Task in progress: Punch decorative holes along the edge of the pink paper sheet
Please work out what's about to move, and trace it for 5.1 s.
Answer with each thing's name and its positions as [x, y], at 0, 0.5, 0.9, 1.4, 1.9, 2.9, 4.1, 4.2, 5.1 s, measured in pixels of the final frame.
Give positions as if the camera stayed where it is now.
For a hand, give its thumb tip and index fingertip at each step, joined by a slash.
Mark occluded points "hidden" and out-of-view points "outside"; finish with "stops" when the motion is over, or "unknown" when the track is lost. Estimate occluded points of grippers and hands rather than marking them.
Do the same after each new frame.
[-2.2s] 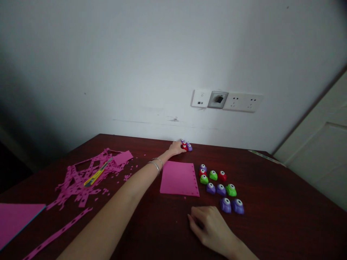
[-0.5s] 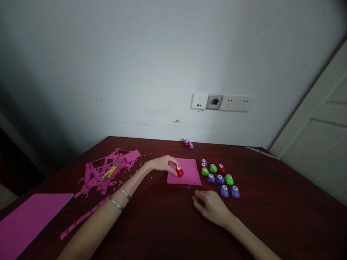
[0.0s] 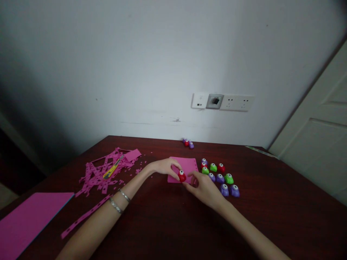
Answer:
red craft punch: [182, 176] [183, 176] [191, 177] [191, 182] [191, 182] [197, 179] [197, 179] [196, 179] [190, 178]
left hand: [180, 180]/[185, 175] [180, 180]/[186, 176] [174, 161]/[175, 160] [174, 162]/[172, 155] [174, 164]/[172, 157] [170, 154]/[170, 156] [171, 156]/[171, 157] stops
right hand: [186, 184]/[188, 181] [183, 181]/[188, 186] [191, 181]/[196, 186] [190, 186]/[195, 192] [190, 187]/[195, 193] [195, 183]/[201, 190] [196, 183]/[201, 190] [195, 183]/[200, 191] [190, 183]/[194, 188]

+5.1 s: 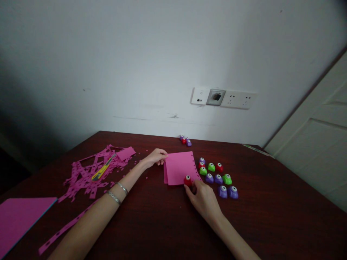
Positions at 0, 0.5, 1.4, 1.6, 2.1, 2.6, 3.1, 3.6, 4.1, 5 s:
left hand: [169, 157]/[169, 158] [171, 158]/[169, 152] [177, 177]/[177, 164] [176, 177]/[177, 164] [177, 165]/[174, 162] [186, 170]/[176, 178] [190, 180]/[178, 188] [189, 179]/[176, 188] [190, 180]/[177, 186] [175, 174]/[174, 165]
right hand: [188, 185]/[192, 191] [185, 187]/[191, 191] [187, 188]/[189, 191] [187, 188]/[188, 191] [188, 178]/[195, 188] [181, 176]/[191, 186] [181, 180]/[189, 189] [179, 180]/[188, 187] [180, 179]/[189, 188] [182, 185]/[190, 189]

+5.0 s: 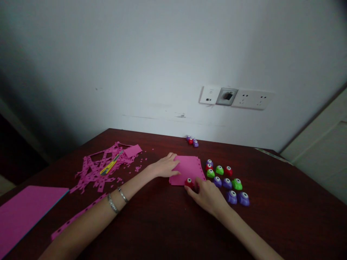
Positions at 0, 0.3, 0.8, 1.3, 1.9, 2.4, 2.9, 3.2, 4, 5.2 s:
red craft punch: [189, 183] [189, 184] [189, 183] [191, 180] [192, 178] [192, 179] [193, 179] [193, 179] [198, 176] [236, 172]
pink paper sheet with punched edge: [187, 170] [186, 169] [186, 169] [187, 168] [189, 166] [188, 166] [188, 165] [188, 166] [187, 161] [186, 170]
left hand: [181, 174]/[180, 165] [180, 177]/[180, 164] [181, 176]/[181, 163] [178, 157]/[176, 155] [179, 164]/[174, 169] [177, 167]/[175, 167] [178, 167]/[177, 165] [178, 167]/[178, 164] [177, 164]/[177, 162] [173, 170]/[174, 160]
right hand: [188, 186]/[196, 190] [187, 185]/[194, 189] [187, 185]/[193, 189] [190, 182]/[195, 187] [190, 181]/[195, 187] [191, 181]/[196, 186] [191, 181]/[196, 186] [192, 181]/[197, 186] [197, 178]/[203, 184] [235, 174]/[239, 177]

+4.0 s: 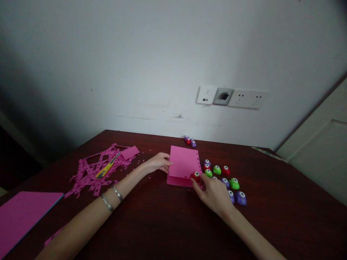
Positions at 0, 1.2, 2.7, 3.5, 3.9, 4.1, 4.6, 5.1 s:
red craft punch: [196, 177] [234, 172] stops
red craft punch: [188, 142] [188, 142] [188, 142] [189, 140] [189, 140] [189, 140] [184, 141] [178, 153]
pink paper sheet with punched edge: [184, 162] [183, 171] stops
left hand: [174, 165]/[174, 163] [171, 171]/[172, 161] [185, 144]/[184, 141] [189, 143]/[188, 142] unknown
right hand: [194, 179]/[200, 185] [232, 174]/[237, 176] [194, 187]/[196, 194] stops

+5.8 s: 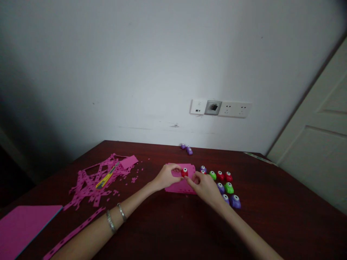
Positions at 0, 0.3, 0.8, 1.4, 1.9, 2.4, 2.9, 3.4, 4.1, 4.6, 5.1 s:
red craft punch: [184, 173] [186, 174] [190, 174] [188, 191] [189, 191] [189, 190] [191, 188] [192, 187] [192, 188] [190, 189] [188, 188]
pink paper sheet with punched edge: [181, 178] [181, 178] [181, 178] [181, 178] [181, 177] [183, 175] [182, 170] [182, 169] [183, 172] [185, 174] [186, 174]
left hand: [183, 178]/[184, 171] [182, 178]/[186, 173] [183, 177]/[186, 171] [172, 174]/[170, 162] [172, 174]/[170, 164] [171, 166]/[168, 166] [169, 162]/[166, 162] [170, 163]/[166, 163] [171, 165]/[167, 165] [172, 166]/[169, 167] [174, 167]/[170, 167]
right hand: [187, 177]/[194, 184] [185, 175]/[191, 182] [188, 175]/[192, 181] [188, 194]/[190, 199] [189, 194]/[190, 199] [190, 193]/[191, 199] [190, 192]/[192, 198] [190, 190]/[193, 199] [190, 190]/[194, 199] [190, 191]/[193, 199] [187, 191]/[191, 196]

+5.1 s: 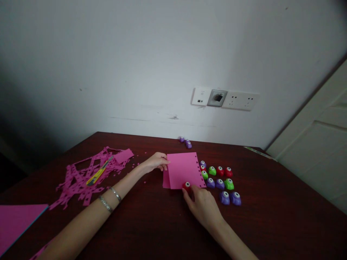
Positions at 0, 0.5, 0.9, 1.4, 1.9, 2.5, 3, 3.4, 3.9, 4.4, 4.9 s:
red craft punch: [187, 186] [184, 183] [182, 183] [182, 184] [182, 183] [180, 184] stops
left hand: [172, 163]/[168, 163] [171, 160]/[167, 161] [170, 161]/[167, 163] [170, 163]/[168, 159] [173, 184]/[177, 168] [174, 183]/[179, 165] [175, 167]/[176, 161] [183, 172]/[176, 183] [187, 181]/[175, 186] [185, 180]/[174, 190] [183, 178]/[173, 191]
right hand: [186, 189]/[189, 194] [183, 185]/[186, 190] [181, 185]/[186, 188] [190, 188]/[191, 186] [185, 189]/[185, 186] [183, 189]/[184, 187] [185, 180]/[188, 183] [179, 177]/[189, 190] [177, 181]/[187, 189] [177, 181]/[184, 191] [178, 182]/[184, 189]

